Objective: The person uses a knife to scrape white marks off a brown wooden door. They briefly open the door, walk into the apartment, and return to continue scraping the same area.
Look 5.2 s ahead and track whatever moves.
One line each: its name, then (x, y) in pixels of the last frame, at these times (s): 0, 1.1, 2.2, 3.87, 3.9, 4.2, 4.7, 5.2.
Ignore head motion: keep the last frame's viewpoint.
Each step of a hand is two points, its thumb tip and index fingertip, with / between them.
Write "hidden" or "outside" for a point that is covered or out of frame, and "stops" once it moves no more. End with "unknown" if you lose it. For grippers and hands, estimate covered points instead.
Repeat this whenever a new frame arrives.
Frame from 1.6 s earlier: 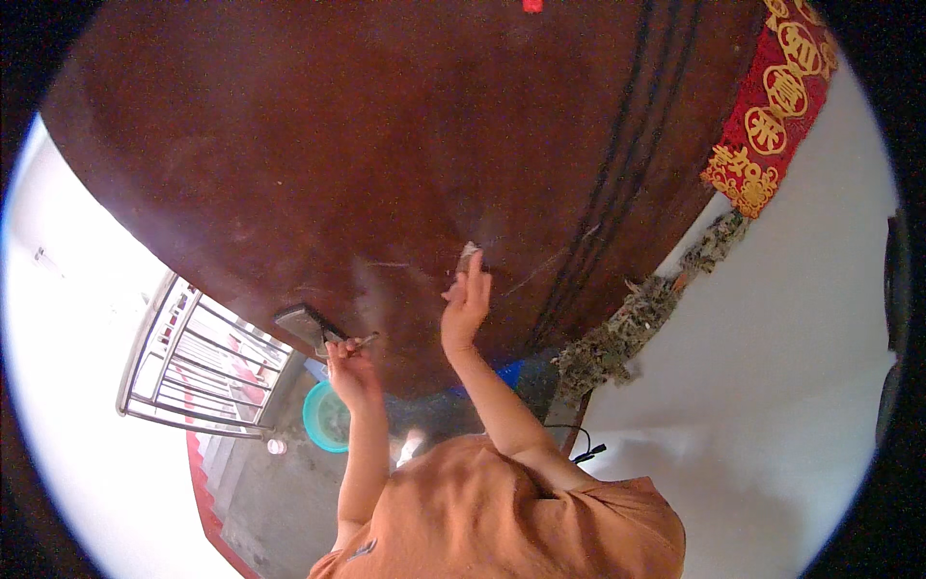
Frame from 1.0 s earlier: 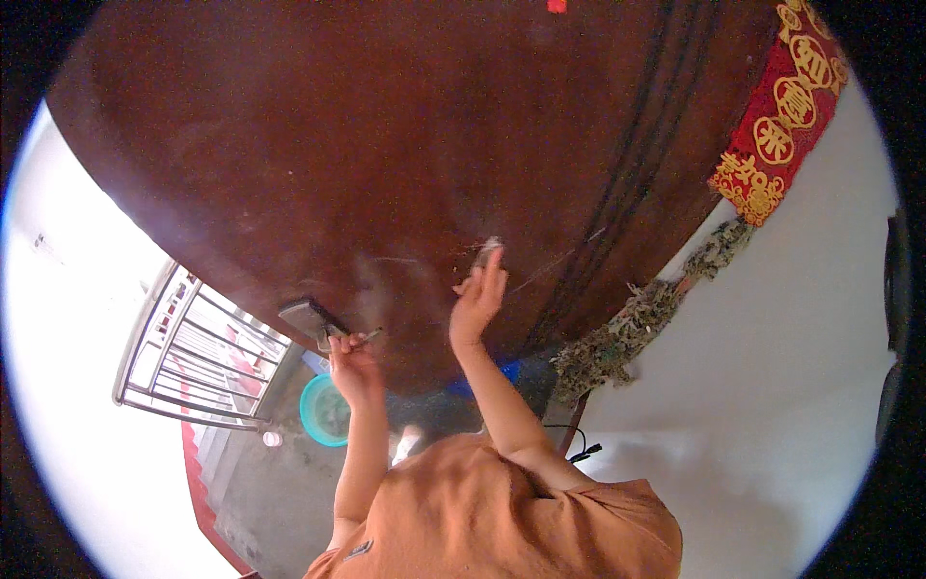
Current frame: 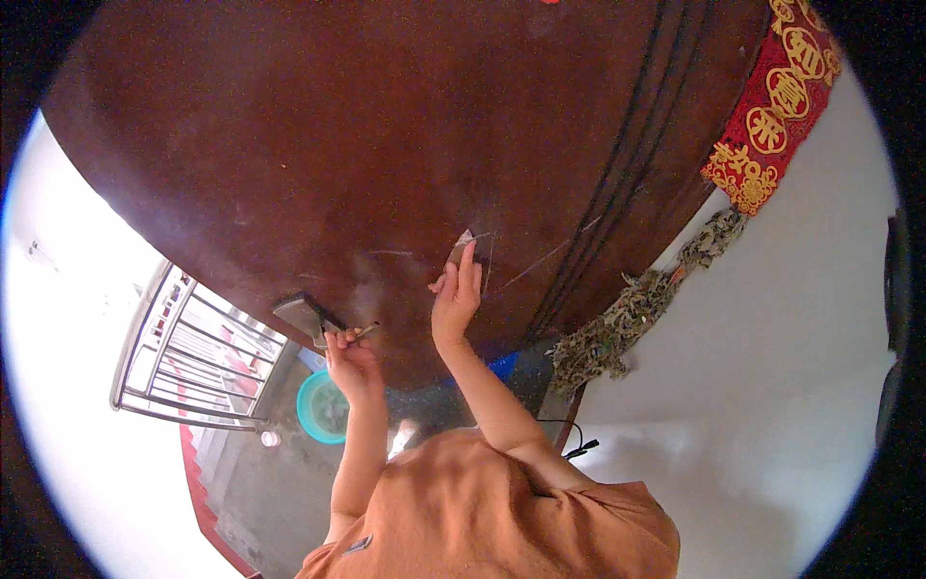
knife with purple handle: (456, 258) (485, 264) (456, 302) (412, 393) (409, 394) (387, 391) (422, 369) (391, 367)
brown wooden door with peephole: (430, 162) (437, 159) (431, 165) (443, 179) stops
left hand: (325, 335)/(336, 342) (330, 336)/(339, 342) (340, 346)/(350, 333) (414, 413)/(423, 412) (411, 415)/(420, 415) (395, 418)/(404, 417) (418, 402)/(417, 397) (406, 393)/(415, 388)
right hand: (456, 266)/(475, 240) (485, 260)/(511, 238) (458, 295)/(463, 275) (298, 522)/(275, 518) (300, 522)/(278, 516) (265, 426)/(280, 474) (231, 464)/(243, 471) (412, 364)/(413, 365)

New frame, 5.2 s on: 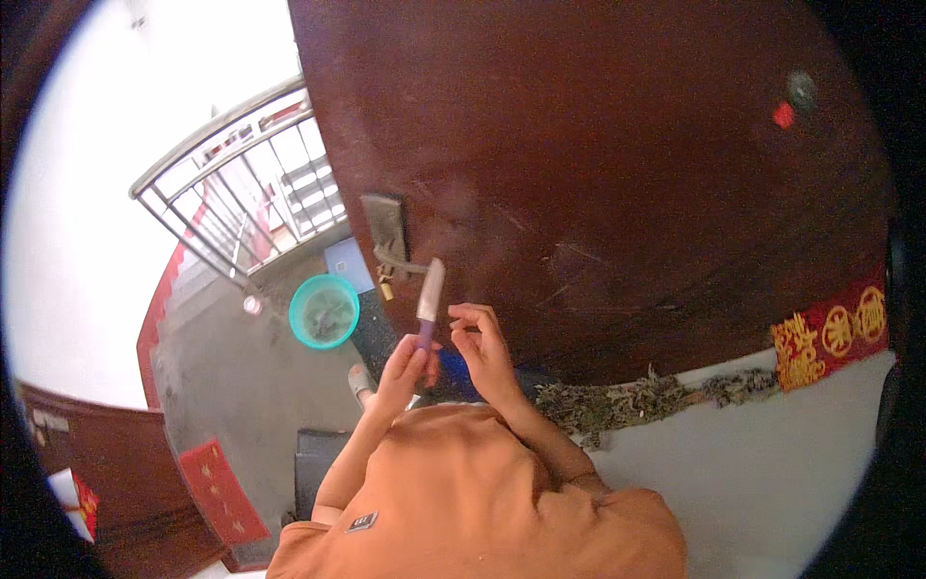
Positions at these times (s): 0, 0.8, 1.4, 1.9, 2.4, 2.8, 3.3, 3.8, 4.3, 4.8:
knife with purple handle: (427, 317) (572, 293) (551, 280) (542, 271) (575, 281) (625, 247) (639, 263) (617, 276) (612, 275) (621, 268)
brown wooden door with peephole: (572, 181) (559, 153) (563, 160) (562, 165) (569, 158) (591, 166) (605, 159) (601, 161) (599, 158) (601, 154)
left hand: (424, 349)/(435, 350) (394, 252)/(405, 257) (396, 257)/(405, 259) (398, 260)/(406, 264) (400, 261)/(409, 264) (401, 258)/(411, 265) stops
right hand: (455, 329)/(454, 331) (576, 294)/(569, 296) (554, 276)/(546, 281) (546, 274)/(539, 281) (578, 280)/(579, 282) (617, 255)/(615, 235) (624, 265)/(625, 249) (623, 273)/(605, 256) stops

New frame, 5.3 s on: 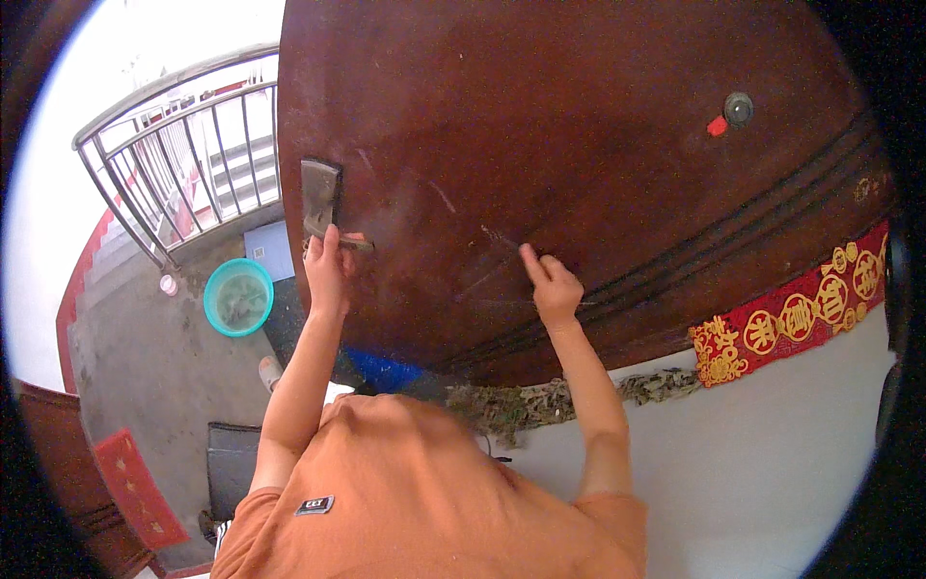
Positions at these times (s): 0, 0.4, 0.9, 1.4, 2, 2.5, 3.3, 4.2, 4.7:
knife with purple handle: (537, 258) (540, 259) (544, 258) (534, 252) (525, 259) (514, 259) (537, 264) (526, 272) (515, 284)
right hand: (544, 268)/(525, 251) (547, 263)/(529, 244) (542, 259)/(527, 240) (542, 255)/(524, 238) (532, 266)/(517, 246) (526, 263)/(513, 244) (544, 268)/(531, 249) (542, 277)/(527, 259) (528, 289)/(514, 273)

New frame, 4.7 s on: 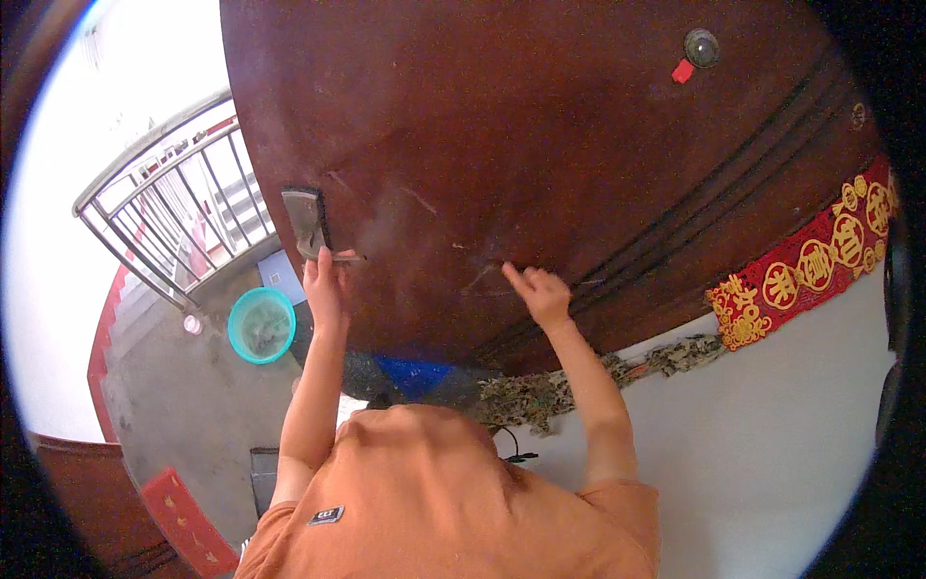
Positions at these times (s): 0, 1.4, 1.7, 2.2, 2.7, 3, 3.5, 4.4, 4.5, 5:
knife with purple handle: (518, 272) (498, 286) (501, 283) (498, 286) (499, 288) (503, 289) (503, 289) (510, 281) (506, 281) (522, 269)
right hand: (533, 275)/(514, 261) (506, 289)/(490, 277) (507, 288)/(493, 275) (507, 287)/(495, 272) (509, 291)/(492, 278) (512, 290)/(495, 279) (514, 296)/(498, 280) (513, 287)/(500, 273) (512, 289)/(496, 275) (520, 275)/(513, 260)

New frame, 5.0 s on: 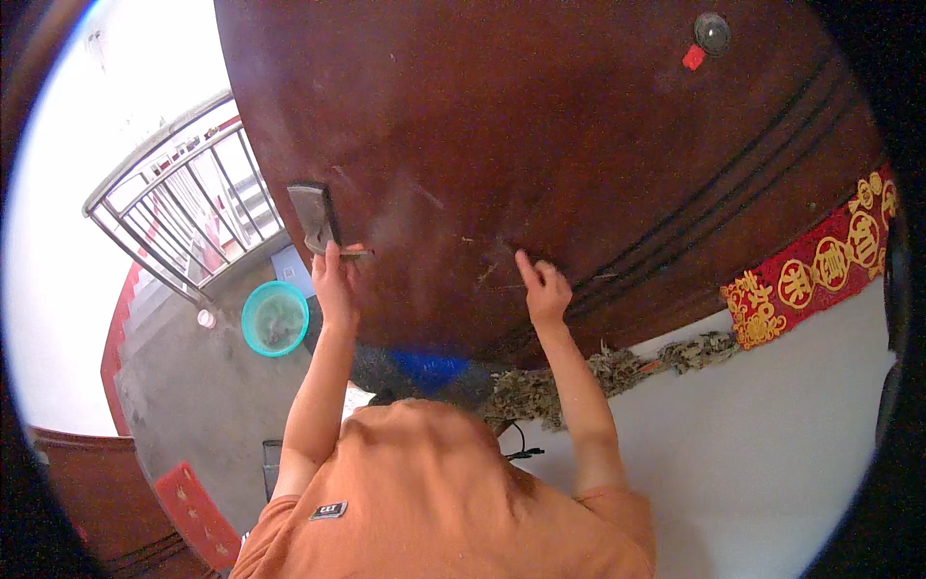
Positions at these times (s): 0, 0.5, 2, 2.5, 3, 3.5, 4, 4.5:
knife with purple handle: (531, 263) (517, 251) (502, 271) (498, 277) (489, 276) (506, 259) (512, 271) (512, 261)
right hand: (530, 269)/(521, 254) (519, 265)/(504, 248) (515, 276)/(493, 262) (512, 279)/(489, 263) (505, 280)/(480, 266) (511, 274)/(494, 255) (519, 280)/(500, 265) (522, 269)/(502, 254)

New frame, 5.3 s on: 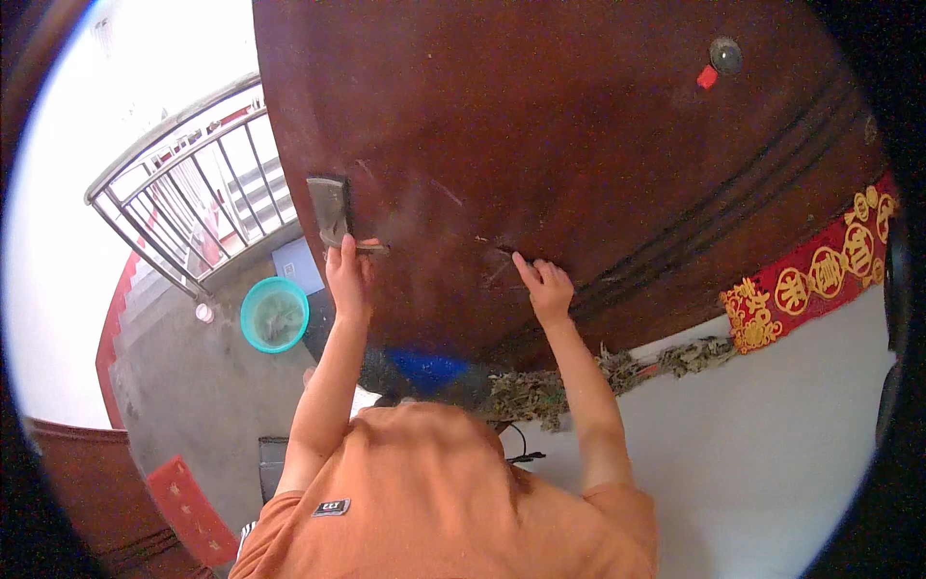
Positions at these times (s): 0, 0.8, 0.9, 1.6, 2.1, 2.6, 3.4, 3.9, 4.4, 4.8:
knife with purple handle: (527, 262) (517, 261) (516, 265) (520, 267) (515, 269) (518, 269) (516, 266) (507, 276) (523, 266) (524, 295)
right hand: (528, 270)/(512, 257) (527, 269)/(508, 256) (526, 270)/(508, 256) (526, 279)/(509, 263) (523, 276)/(504, 261) (528, 271)/(510, 256) (527, 272)/(510, 256) (521, 283)/(502, 267) (525, 281)/(509, 262) (518, 300)/(535, 282)

